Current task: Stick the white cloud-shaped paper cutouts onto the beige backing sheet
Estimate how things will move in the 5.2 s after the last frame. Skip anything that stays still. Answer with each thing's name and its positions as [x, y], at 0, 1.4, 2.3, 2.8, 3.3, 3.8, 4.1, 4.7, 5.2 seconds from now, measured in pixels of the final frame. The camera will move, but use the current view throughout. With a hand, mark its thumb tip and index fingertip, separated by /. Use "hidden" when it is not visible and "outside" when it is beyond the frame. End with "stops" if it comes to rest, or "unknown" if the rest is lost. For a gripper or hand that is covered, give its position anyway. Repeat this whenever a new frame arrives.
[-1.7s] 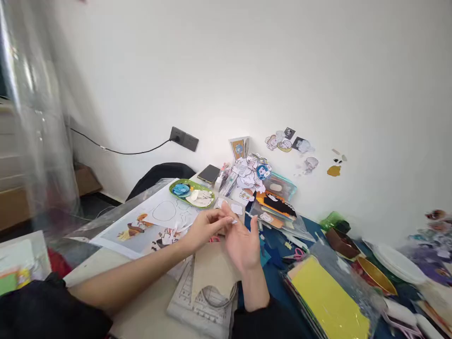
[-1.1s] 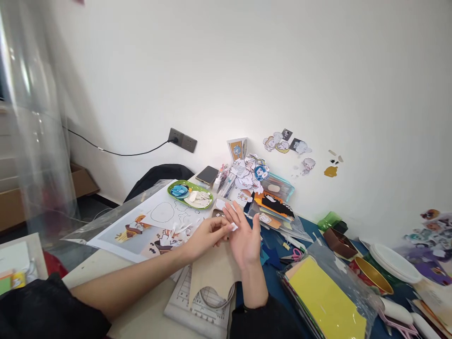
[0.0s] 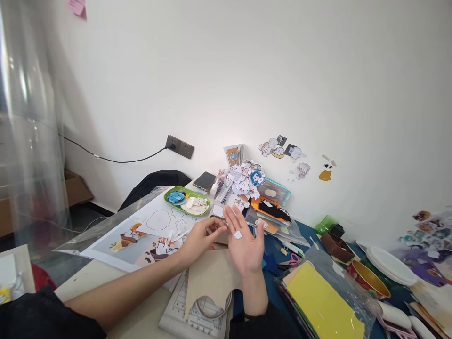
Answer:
small white paper cutout: [237, 234] [227, 227] [230, 229] [230, 229] [224, 223] [226, 226] [229, 232] [229, 226] [231, 224]
left hand: [227, 228]/[226, 232] [225, 225]/[221, 231] [227, 224]/[231, 223] [227, 227]/[229, 229] [218, 218]/[227, 224] [217, 215]/[228, 227] [221, 218]/[230, 232] [220, 217]/[230, 226] [221, 217]/[234, 222]
right hand: [263, 220]/[234, 207] [231, 220]/[227, 217] [225, 225]/[223, 231] [225, 227]/[229, 231] [224, 227]/[225, 230] [226, 226]/[226, 228] [238, 219]/[230, 231] [241, 219]/[231, 226] [239, 220]/[227, 220]

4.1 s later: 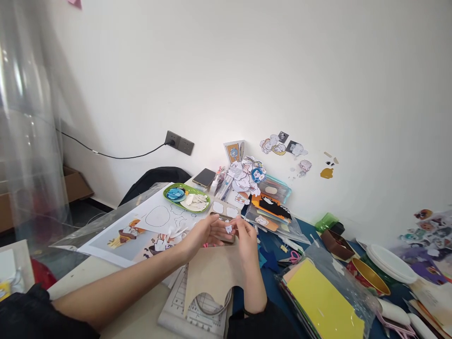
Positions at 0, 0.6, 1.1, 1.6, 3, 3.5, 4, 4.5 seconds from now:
small white paper cutout: [229, 229] [229, 223] [230, 221] [230, 222] hidden [227, 218] [232, 220] [231, 222]
left hand: [221, 215]/[230, 229] [220, 214]/[230, 223] [220, 214]/[234, 219] [226, 223]/[231, 216] [211, 204]/[233, 210] [213, 204]/[233, 209] [212, 204]/[229, 208] [217, 213]/[231, 205]
right hand: [238, 216]/[230, 229] [241, 217]/[231, 223] [239, 217]/[227, 217] [233, 221]/[229, 227] [223, 226]/[222, 232] [224, 226]/[222, 230] [234, 223]/[231, 225] [227, 226]/[226, 227]

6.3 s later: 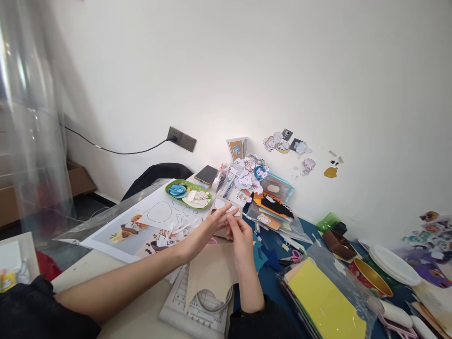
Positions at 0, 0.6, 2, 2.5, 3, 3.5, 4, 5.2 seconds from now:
small white paper cutout: hidden [229, 218] [241, 217] [230, 219] [227, 219] [234, 238] [238, 242] [238, 239]
left hand: [220, 210]/[233, 203] [212, 200]/[229, 201] [217, 203]/[234, 206] [228, 215]/[224, 228] [229, 215]/[224, 225] [241, 240]/[231, 251] [240, 246]/[222, 254] [235, 236]/[240, 233]
right hand: [231, 216]/[226, 228] [231, 224]/[228, 213] [246, 217]/[242, 217] [232, 223]/[232, 220] [248, 215]/[244, 212] [261, 217]/[229, 203] [270, 220]/[238, 205] [266, 220]/[241, 201]

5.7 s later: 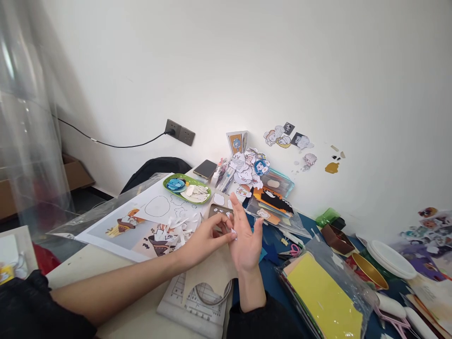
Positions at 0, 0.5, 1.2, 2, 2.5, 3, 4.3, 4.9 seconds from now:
small white paper cutout: [234, 233] [235, 233] [225, 219] [260, 206] [267, 203] [299, 165] [278, 154] hidden
beige backing sheet: [210, 268] [210, 268] [210, 268] [222, 267] [228, 261] [320, 152] [270, 171] [294, 145]
left hand: [237, 234]/[233, 232] [236, 231]/[229, 235] [226, 223]/[223, 213] [229, 259]/[228, 238] [234, 240]/[233, 238] [255, 166]/[241, 166] [247, 179]/[242, 193] [246, 179]/[247, 186]
right hand: [262, 217]/[235, 197] [261, 214]/[241, 203] [228, 218]/[228, 221] [264, 211]/[262, 208] [273, 211]/[269, 205] [295, 187]/[293, 170] [264, 198]/[284, 158] unknown

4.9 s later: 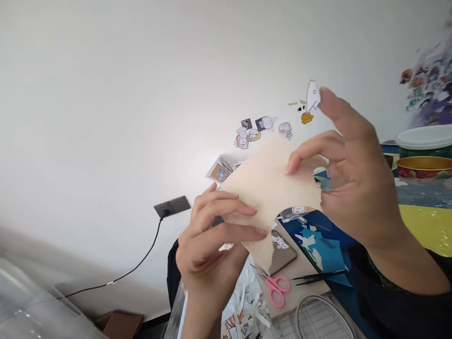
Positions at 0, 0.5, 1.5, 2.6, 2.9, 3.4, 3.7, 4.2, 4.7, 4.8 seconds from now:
small white paper cutout: hidden hidden [312, 112] [307, 108] [306, 110] [296, 124] [301, 125] [282, 136] [290, 166] [283, 169]
beige backing sheet: [268, 188] [273, 182] [281, 179] [271, 182] [272, 182] [271, 189] [245, 176] [248, 189] [250, 191] [252, 192]
left hand: [258, 227]/[266, 241] [246, 224]/[265, 258] [261, 218]/[259, 192] [268, 221]/[252, 193] [267, 220]/[255, 194] [239, 216]/[239, 188] [234, 205]/[235, 209] [227, 198]/[226, 190] stops

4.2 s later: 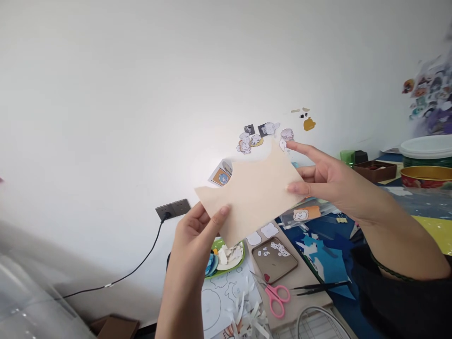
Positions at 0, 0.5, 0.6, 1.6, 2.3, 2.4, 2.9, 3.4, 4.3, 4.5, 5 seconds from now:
small white paper cutout: [284, 143] [291, 173] [285, 176] [278, 161] [291, 145] [292, 143] [289, 143] [270, 187] [270, 187] [270, 189] [235, 211]
beige backing sheet: [251, 195] [250, 197] [252, 199] [250, 196] [251, 196] [251, 196] [252, 197] [263, 214] [265, 215] [263, 219] [273, 185]
left hand: [230, 203]/[229, 195] [227, 204]/[224, 195] [229, 205]/[226, 195] [230, 205]/[229, 197] [229, 205]/[228, 197] [229, 205]/[228, 197] [231, 206]/[229, 197] [247, 210]/[247, 200] [253, 212]/[251, 204] [250, 209]/[248, 199] [245, 203]/[245, 193]
right hand: [289, 185]/[286, 143] [296, 166]/[291, 170] [294, 166]/[286, 171] [297, 155]/[283, 157] [314, 144]/[298, 147] [315, 143]/[298, 145] [299, 154]/[293, 145] [275, 180]/[272, 187] [272, 183]/[272, 187] [271, 183]/[272, 188] [260, 201]/[240, 210]

